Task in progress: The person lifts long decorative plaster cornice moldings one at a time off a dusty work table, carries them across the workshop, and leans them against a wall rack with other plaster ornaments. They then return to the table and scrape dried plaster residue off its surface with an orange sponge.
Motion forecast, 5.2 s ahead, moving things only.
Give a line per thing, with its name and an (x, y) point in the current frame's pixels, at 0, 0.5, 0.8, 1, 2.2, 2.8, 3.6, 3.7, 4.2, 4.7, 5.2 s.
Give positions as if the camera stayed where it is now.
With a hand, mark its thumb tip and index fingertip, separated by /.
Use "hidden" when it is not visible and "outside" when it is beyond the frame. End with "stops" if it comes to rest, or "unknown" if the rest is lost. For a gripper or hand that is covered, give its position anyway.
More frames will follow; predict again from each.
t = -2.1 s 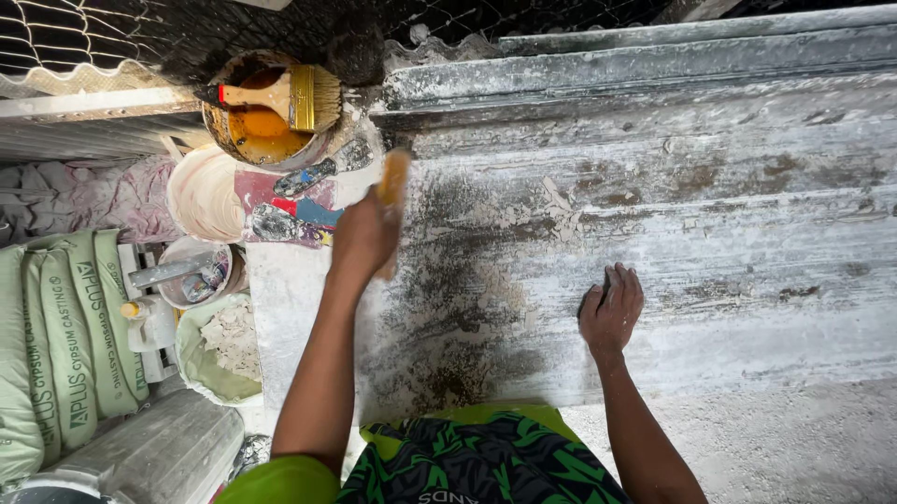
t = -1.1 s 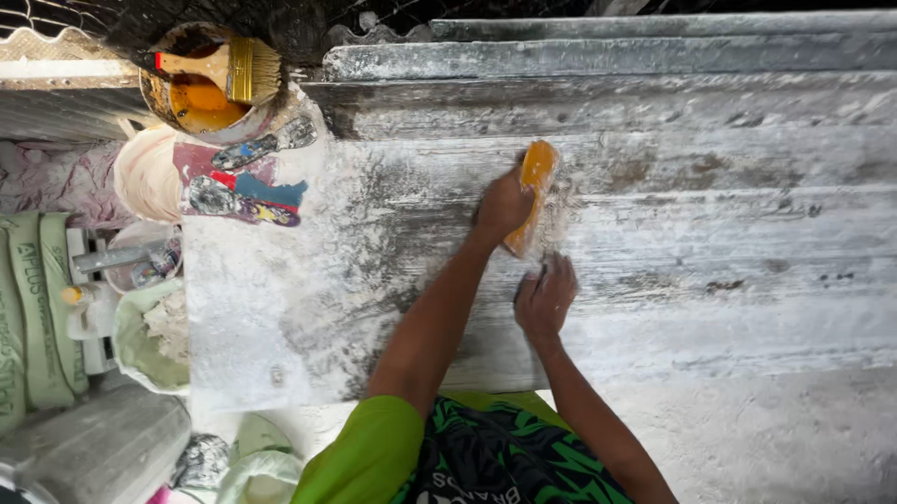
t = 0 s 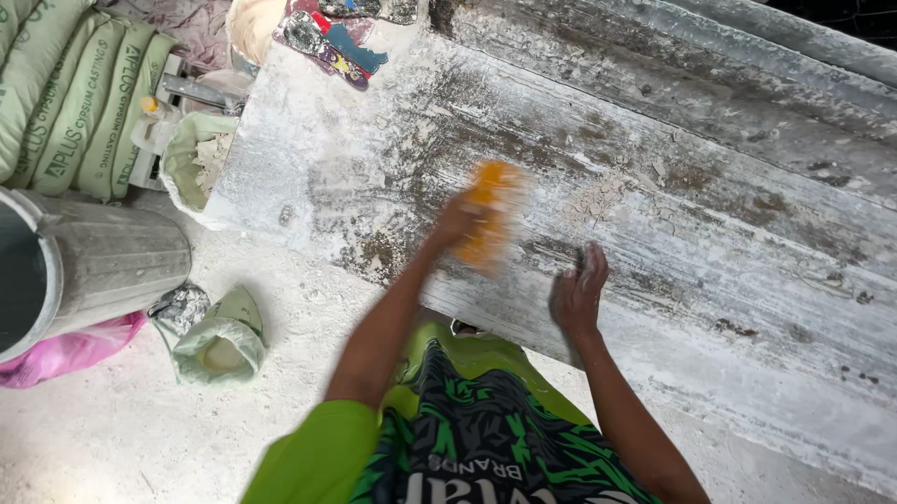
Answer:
orange plastic scraper: (488, 213) (287, 210) (388, 242) (385, 229) (598, 360) (510, 283) (501, 233) (551, 248) (525, 180) (738, 281) (517, 119)
left hand: (489, 197)/(486, 186) (295, 207)/(299, 194) (385, 241)/(385, 221) (375, 227)/(380, 204) (618, 361)/(611, 356) (510, 285)/(506, 267) (517, 231)/(512, 219) (563, 245)/(550, 227) (531, 178)/(520, 178) (724, 272)/(728, 246) (529, 144)/(519, 125)
right hand: (567, 266)/(585, 243) (594, 323)/(615, 306) (550, 319)/(575, 303) (553, 329)/(583, 319) (618, 440)/(620, 420) (698, 451)/(706, 439) (700, 354)/(726, 342) (699, 355)/(724, 343) (749, 368)/(780, 357) (762, 370)/(792, 360) (777, 369)/(800, 361)

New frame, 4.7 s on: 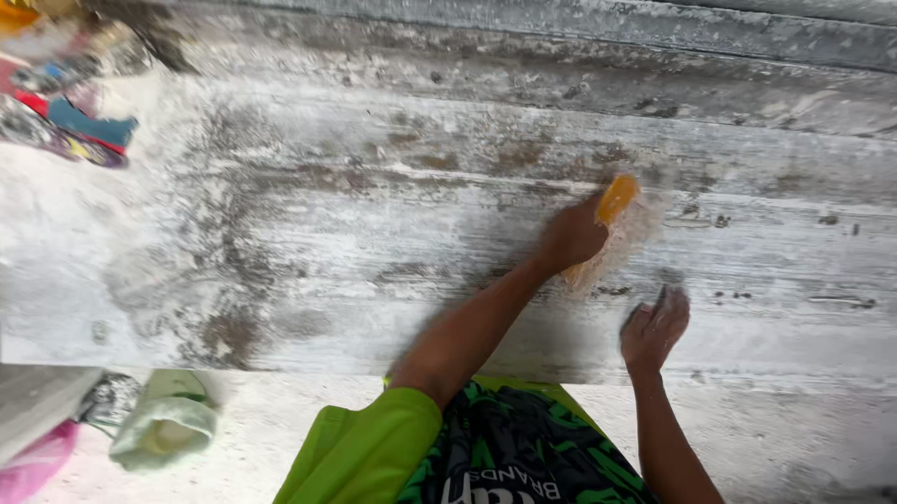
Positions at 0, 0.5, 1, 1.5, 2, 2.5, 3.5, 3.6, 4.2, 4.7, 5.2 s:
orange plastic scraper: (605, 224) (324, 124) (376, 134) (556, 170) (738, 151) (624, 210) (721, 292) (719, 291) (680, 354) (660, 375) (875, 364)
left hand: (590, 219)/(590, 189) (350, 147)/(330, 129) (448, 159)/(413, 141) (559, 158)/(558, 151) (731, 156)/(724, 142) (633, 212)/(634, 206) (713, 281)/(695, 258) (720, 283)/(702, 264) (678, 346)/(673, 324) (675, 370)/(678, 371) (860, 367)/(872, 356)
right hand: (650, 301)/(675, 283) (664, 295)/(684, 279) (665, 298)/(688, 279) (693, 303)/(723, 284) (703, 303)/(738, 283) (761, 292)/(780, 264) (786, 288)/(806, 262) (802, 300)/(824, 278) (756, 403)/(732, 385) (733, 418)/(716, 407) (827, 408)/(817, 397)

